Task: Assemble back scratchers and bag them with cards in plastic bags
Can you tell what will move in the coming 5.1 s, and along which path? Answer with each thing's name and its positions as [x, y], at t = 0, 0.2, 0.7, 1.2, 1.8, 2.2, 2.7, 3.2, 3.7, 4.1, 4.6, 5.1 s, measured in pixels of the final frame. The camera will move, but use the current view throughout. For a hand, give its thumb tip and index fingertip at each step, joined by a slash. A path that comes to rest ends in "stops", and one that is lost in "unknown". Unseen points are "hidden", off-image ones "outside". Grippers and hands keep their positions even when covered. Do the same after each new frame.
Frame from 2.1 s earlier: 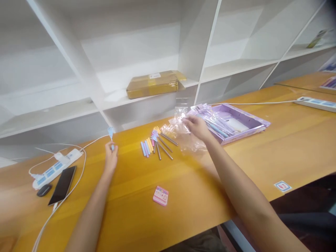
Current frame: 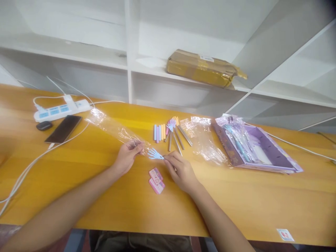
blue back scratcher with handle: [167, 160] [165, 160] [167, 162] [155, 153] [142, 145] [141, 146] [138, 147] [136, 145] [143, 142] [146, 147] stops
clear plastic bag: [117, 130] [120, 131] [125, 132] [119, 129] [112, 127] [118, 135] [126, 139] [132, 142] [143, 142] [143, 143] [142, 144] [146, 145]
left hand: [145, 145]/[142, 146] [147, 147]/[144, 147] [150, 152]/[149, 151] [146, 148]/[145, 147] [142, 143]/[141, 144] [147, 149]/[146, 150] [152, 155]/[151, 157] [156, 161]/[155, 163] [156, 162]/[156, 164] [157, 167]/[158, 170] [161, 175]/[159, 175] [158, 169]/[160, 174]
right hand: [167, 161]/[160, 159] [166, 161]/[159, 157] [163, 162]/[163, 151] [165, 159]/[164, 156] [166, 158]/[168, 160] [165, 160]/[168, 161] [162, 164]/[170, 167] [158, 174]/[164, 165] [162, 173]/[159, 173] [160, 169]/[160, 166] [162, 166]/[167, 156] [162, 163]/[165, 165]

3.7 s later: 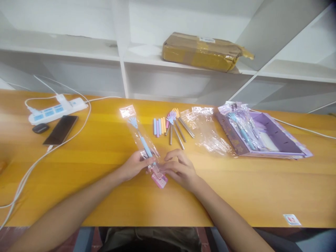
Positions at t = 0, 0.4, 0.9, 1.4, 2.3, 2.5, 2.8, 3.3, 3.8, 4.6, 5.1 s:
blue back scratcher with handle: [142, 139] [145, 143] [145, 144] [147, 144] [149, 146] [149, 145] [153, 144] [153, 144] [154, 144] [154, 145] [157, 150]
clear plastic bag: [141, 139] [141, 140] [141, 141] [144, 142] [145, 142] [144, 141] [151, 140] [149, 139] [152, 142] [152, 142] [157, 145]
left hand: [156, 158]/[157, 160] [157, 163]/[159, 166] [162, 171]/[161, 171] [159, 165]/[161, 170] [159, 164]/[155, 177] [159, 164]/[155, 177] [162, 171]/[157, 176] [160, 167]/[157, 179] [159, 165]/[161, 177] [159, 167]/[161, 174] [153, 170]/[153, 182]
right hand: [163, 169]/[160, 169] [161, 165]/[161, 162] [163, 162]/[167, 151] [163, 159]/[166, 161] [164, 157]/[168, 161] [164, 158]/[166, 165] [162, 162]/[166, 171] [165, 160]/[160, 172] [165, 159]/[159, 169] [166, 161]/[166, 172] [160, 169]/[159, 180]

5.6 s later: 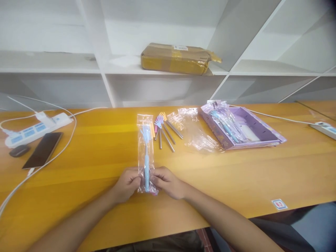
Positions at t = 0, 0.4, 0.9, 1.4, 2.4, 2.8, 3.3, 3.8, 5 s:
blue back scratcher with handle: [146, 157] [131, 181] [130, 186] [141, 201] [144, 210] [143, 216] [143, 217] stops
clear plastic bag: [146, 154] [130, 177] [130, 181] [141, 198] [144, 206] [143, 209] [143, 210] stops
pink label card: hidden [150, 176] [149, 176] [159, 161] [158, 158] [155, 157] [154, 158] [154, 154] [149, 163]
left hand: [143, 175]/[143, 186] [124, 145]/[125, 146] [124, 145]/[124, 149] [140, 158]/[140, 151] [143, 161]/[146, 162] [141, 159]/[143, 160] [141, 158]/[142, 156] [139, 157]/[145, 159] [138, 159]/[150, 154]
right hand: [150, 177]/[152, 189] [144, 207]/[150, 210] [150, 183]/[150, 172] [157, 161]/[156, 154] [158, 155]/[161, 153] [156, 158]/[156, 149] [155, 158]/[158, 156] [159, 153]/[161, 154] [154, 160]/[155, 161]

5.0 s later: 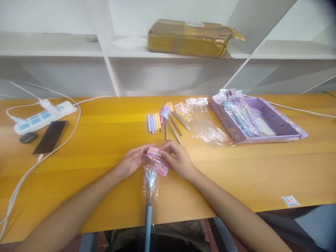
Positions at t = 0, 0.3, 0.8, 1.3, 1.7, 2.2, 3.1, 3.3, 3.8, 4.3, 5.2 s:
blue back scratcher with handle: [150, 207] [150, 209] [150, 210] [150, 210] [149, 208] [149, 208] [149, 211] [148, 209] [145, 206] [149, 202] [156, 201]
pink label card: [154, 153] [155, 154] [155, 154] [155, 155] [153, 159] [152, 157] [152, 162] [152, 162] [150, 160] [155, 156] [153, 153]
left hand: [144, 149]/[155, 145] [149, 152]/[153, 145] [147, 152]/[150, 146] [148, 151]/[148, 145] [148, 152]/[149, 146] [148, 152]/[148, 146] [149, 151]/[149, 146] [148, 150]/[147, 146] [146, 148]/[144, 145] [150, 152]/[151, 149] [154, 158]/[152, 157]
right hand: [160, 151]/[161, 152] [160, 150]/[161, 151] [160, 152]/[162, 152] [160, 155]/[155, 151] [158, 160]/[152, 155] [159, 156]/[158, 156] [159, 162]/[151, 158] [159, 162]/[150, 159] [161, 160]/[153, 160] [161, 153]/[161, 146] [156, 157]/[163, 154]

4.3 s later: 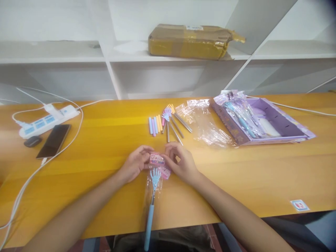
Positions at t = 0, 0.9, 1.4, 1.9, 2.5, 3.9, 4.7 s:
blue back scratcher with handle: [152, 206] [159, 205] [155, 201] [149, 193] [325, 90] [248, 117] [248, 117]
clear plastic bag: [152, 201] [158, 200] [155, 196] [149, 187] outside [245, 114] [245, 114]
pink label card: [157, 159] [155, 156] [154, 157] [150, 153] outside [232, 94] [232, 94]
left hand: [152, 155]/[153, 152] [156, 161]/[154, 160] [155, 158]/[148, 162] [151, 152]/[149, 154] [143, 146]/[148, 150] [147, 152]/[150, 157] [148, 156]/[149, 159]
right hand: [163, 155]/[163, 149] [158, 160]/[164, 157] [160, 159]/[159, 153] [146, 222]/[143, 206] [285, 105]/[265, 123] [269, 96]/[261, 98] [178, 130]/[179, 130]

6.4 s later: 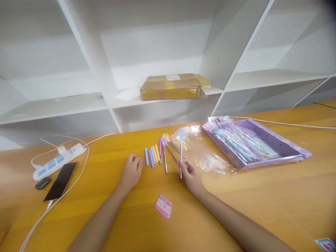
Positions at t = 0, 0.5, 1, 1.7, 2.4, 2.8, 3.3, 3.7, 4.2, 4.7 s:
metal rod with blue claw: [181, 153] [187, 150] [190, 167] [183, 177] [183, 177] [181, 178] [179, 178] [180, 180] [176, 170] [176, 175]
blue handle sleeve: [146, 157] [134, 158] [140, 162] [145, 177] [151, 183] [149, 182] [147, 184] [148, 187] [143, 183] [145, 184]
left hand: [141, 161]/[144, 159] [136, 161]/[132, 153] [137, 166]/[138, 157] [138, 178]/[142, 181] [141, 182]/[145, 189] [143, 184]/[145, 186] [147, 190]/[147, 186] [147, 192]/[149, 189] [143, 184]/[145, 185] [146, 187]/[146, 186]
right hand: [181, 162]/[179, 167] [183, 160]/[180, 161] [187, 159]/[180, 163] [183, 169]/[177, 178] [181, 172]/[178, 176] [179, 176]/[176, 179] [178, 175]/[176, 177] [179, 177]/[176, 179] [199, 162]/[186, 160] [192, 161]/[188, 162]

